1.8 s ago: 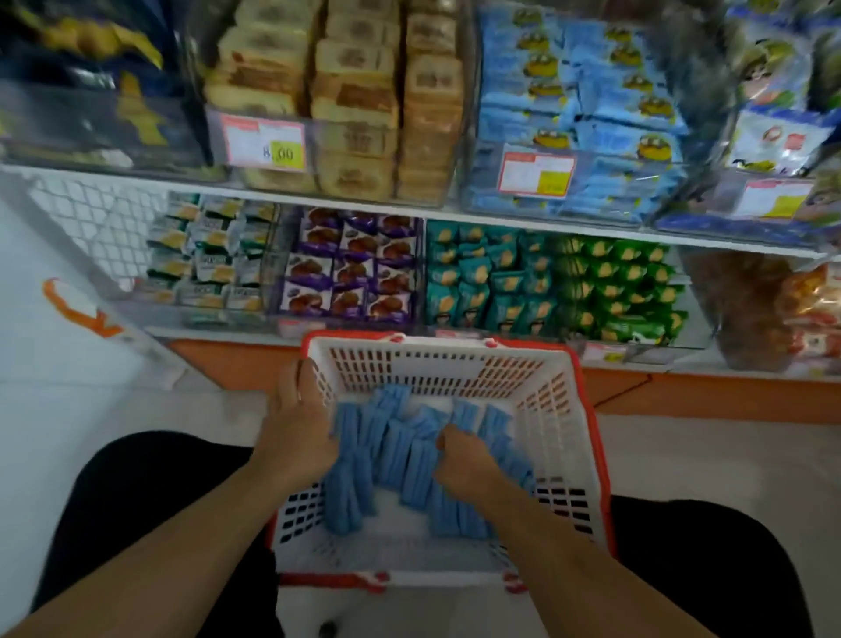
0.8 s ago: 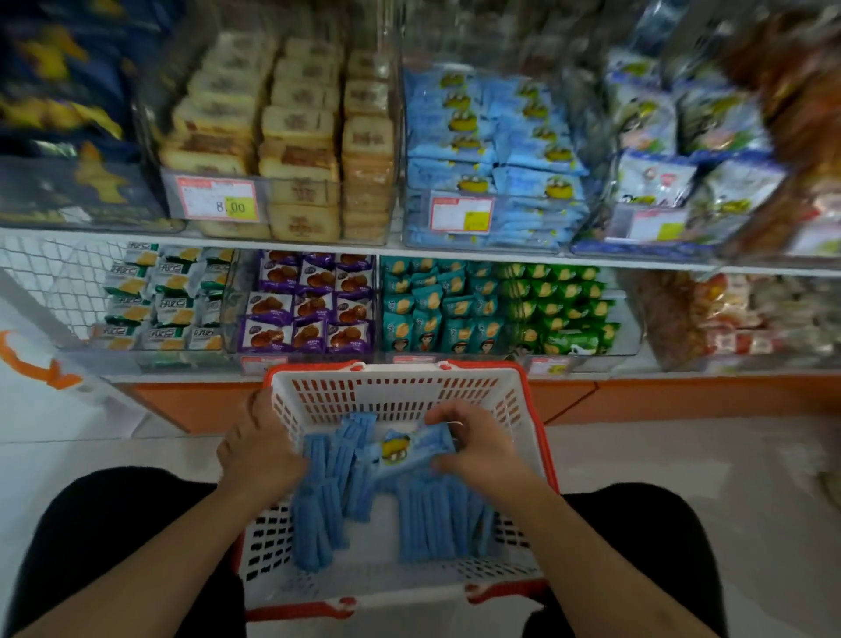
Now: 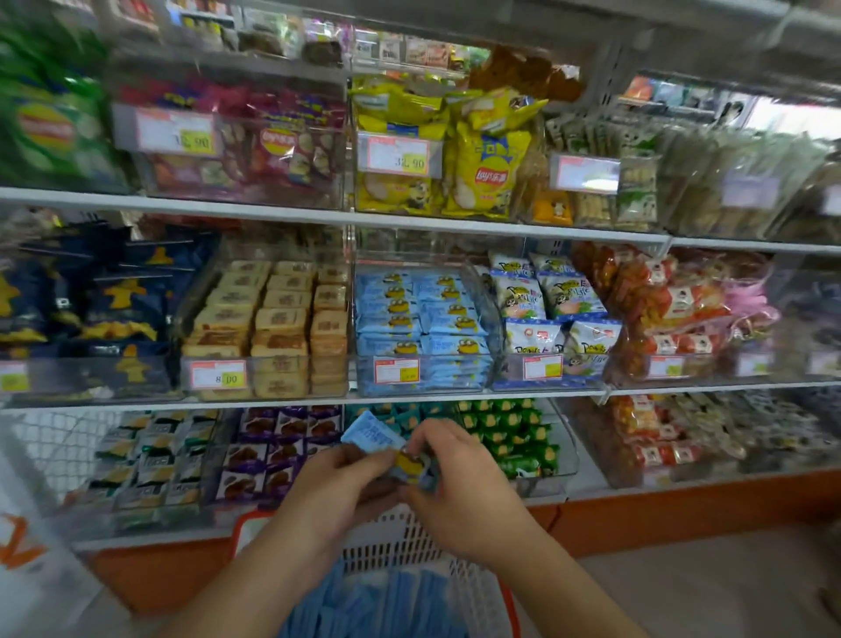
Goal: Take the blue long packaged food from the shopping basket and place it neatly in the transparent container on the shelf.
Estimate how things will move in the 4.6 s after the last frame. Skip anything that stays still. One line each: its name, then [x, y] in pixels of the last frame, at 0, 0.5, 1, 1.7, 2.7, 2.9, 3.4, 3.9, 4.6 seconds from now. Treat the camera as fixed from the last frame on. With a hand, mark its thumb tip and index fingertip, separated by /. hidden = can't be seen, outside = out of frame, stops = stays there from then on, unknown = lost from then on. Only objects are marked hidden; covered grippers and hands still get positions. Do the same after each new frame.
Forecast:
blue Minion snack packet: [389, 450] [391, 335] [390, 343] stops
blue Minion snack packet: hidden hidden hidden hidden [329, 632] [333, 627] [379, 525] [398, 472] [464, 348]
left hand: [392, 457]/[392, 460] [388, 361]/[389, 334] [420, 361]/[416, 333] [391, 393]/[396, 354] outside/[251, 569] outside/[253, 575] [297, 541]/[309, 511] [404, 474]/[379, 458] [461, 356]/[471, 338]
right hand: [400, 485]/[413, 458] [422, 334]/[415, 323] [458, 358]/[446, 332] [458, 405]/[449, 373] outside/[319, 621] outside/[334, 626] [390, 515]/[373, 479] [422, 468]/[420, 462] [507, 352]/[508, 335]

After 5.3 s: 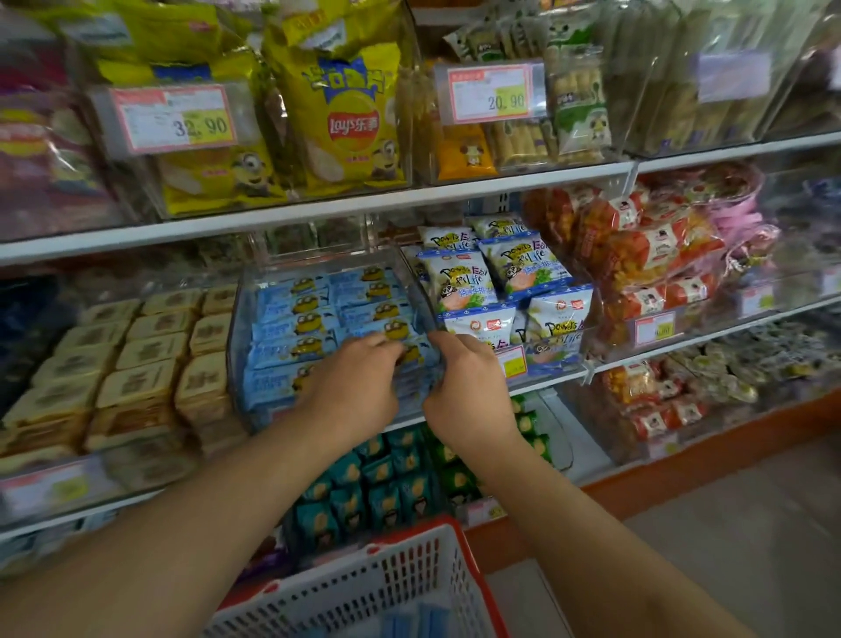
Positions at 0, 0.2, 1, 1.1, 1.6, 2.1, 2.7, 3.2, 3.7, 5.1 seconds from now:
blue Minion snack packet: [405, 355] [397, 354] [384, 358] stops
blue Minion snack packet: hidden hidden outside outside outside outside outside [268, 420] [289, 280] [289, 280]
left hand: [378, 381]/[400, 357] [373, 383]/[393, 341] outside outside outside outside [245, 628]/[249, 610] [208, 423]/[207, 402] [246, 361]/[235, 331] outside/[238, 606]
right hand: [438, 382]/[434, 327] [447, 382]/[439, 333] outside outside outside outside outside/[292, 589] [320, 447]/[296, 428] [320, 291]/[301, 265] outside/[329, 637]

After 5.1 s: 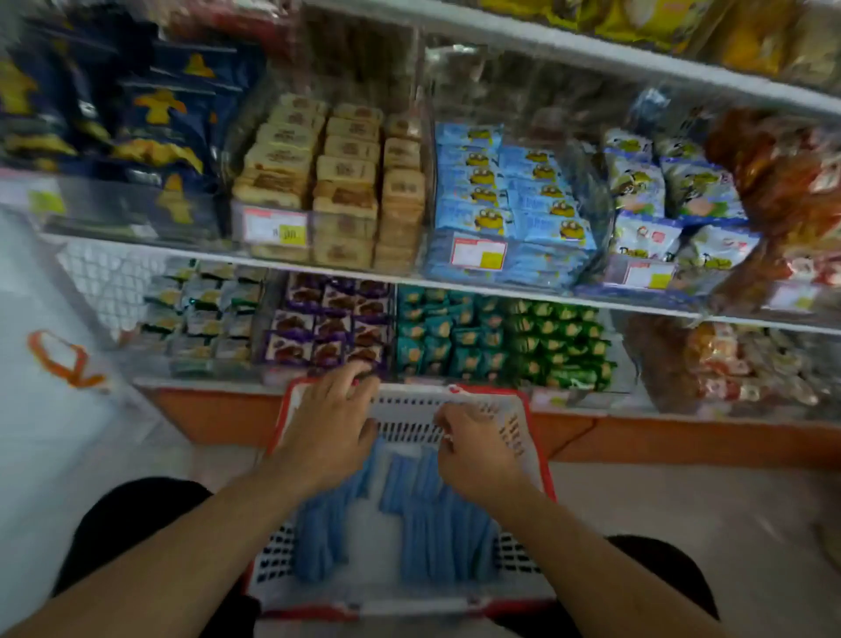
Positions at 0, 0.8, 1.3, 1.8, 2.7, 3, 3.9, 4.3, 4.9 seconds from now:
blue Minion snack packet: [397, 483] [394, 458] [410, 447] [498, 445] [577, 253] [541, 160] [548, 145] [534, 145] [534, 145]
left hand: [374, 418]/[379, 375] [292, 482]/[288, 412] [314, 479]/[304, 433] [489, 447]/[519, 380] [571, 273]/[583, 239] [534, 182]/[540, 156] [539, 158]/[562, 131] [547, 189]/[566, 168] [301, 466]/[286, 385]
right hand: [447, 438]/[437, 423] [379, 486]/[387, 465] [414, 465]/[423, 443] [492, 413]/[472, 409] [631, 234]/[622, 237] [607, 216]/[627, 194] [603, 229]/[622, 190] [598, 229]/[633, 189] [400, 487]/[403, 456]

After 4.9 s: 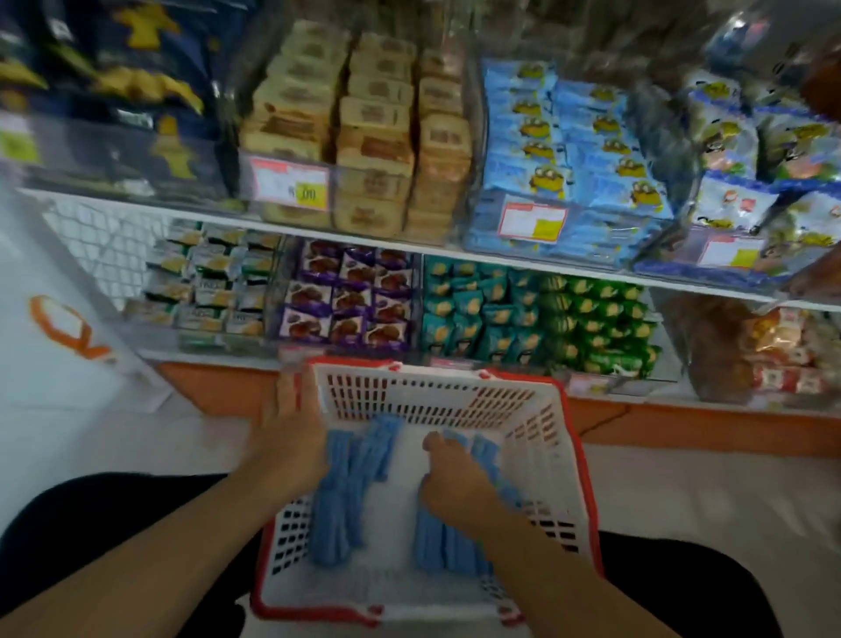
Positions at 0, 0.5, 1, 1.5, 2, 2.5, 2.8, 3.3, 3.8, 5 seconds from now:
blue Minion snack packet: hidden [361, 452] [433, 466] [518, 442] [594, 410] [586, 247] [557, 84] [515, 89] [526, 88] [526, 88]
left hand: [321, 454]/[304, 367] [314, 449]/[292, 389] [328, 456]/[295, 388] [509, 460]/[502, 426] [632, 432]/[608, 382] [591, 269]/[574, 265] [541, 144]/[533, 56] [534, 153]/[508, 78] [512, 194]/[510, 123] [333, 475]/[311, 414]
right hand: [427, 478]/[429, 444] [347, 479]/[353, 457] [431, 455]/[434, 448] [492, 468]/[511, 390] [607, 403]/[630, 333] [603, 290]/[622, 257] [594, 121]/[596, 79] [535, 112]/[519, 80] [599, 174]/[594, 153] [362, 443]/[380, 438]

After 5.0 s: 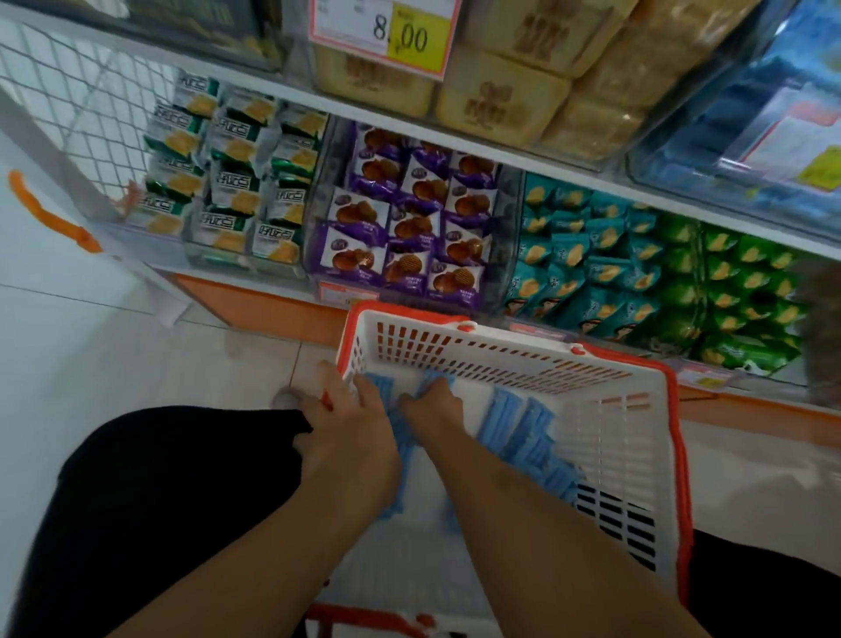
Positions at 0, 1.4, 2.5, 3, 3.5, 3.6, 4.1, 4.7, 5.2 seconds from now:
blue Minion snack packet: [428, 389] hidden outside outside outside stops
blue Minion snack packet: hidden hidden hidden hidden hidden hidden hidden [393, 485] [441, 463]

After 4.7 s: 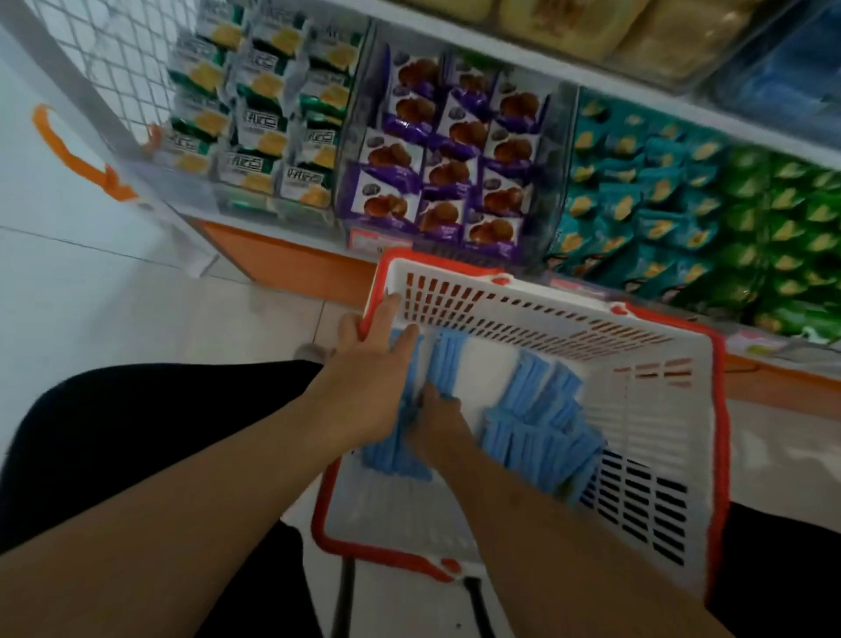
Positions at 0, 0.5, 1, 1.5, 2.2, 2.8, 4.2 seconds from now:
blue Minion snack packet: [418, 441] [484, 437] hidden hidden hidden hidden hidden
left hand: [380, 392]/[414, 308] [399, 408]/[434, 343] unknown
right hand: [409, 421]/[421, 401] [480, 403]/[490, 386] unknown

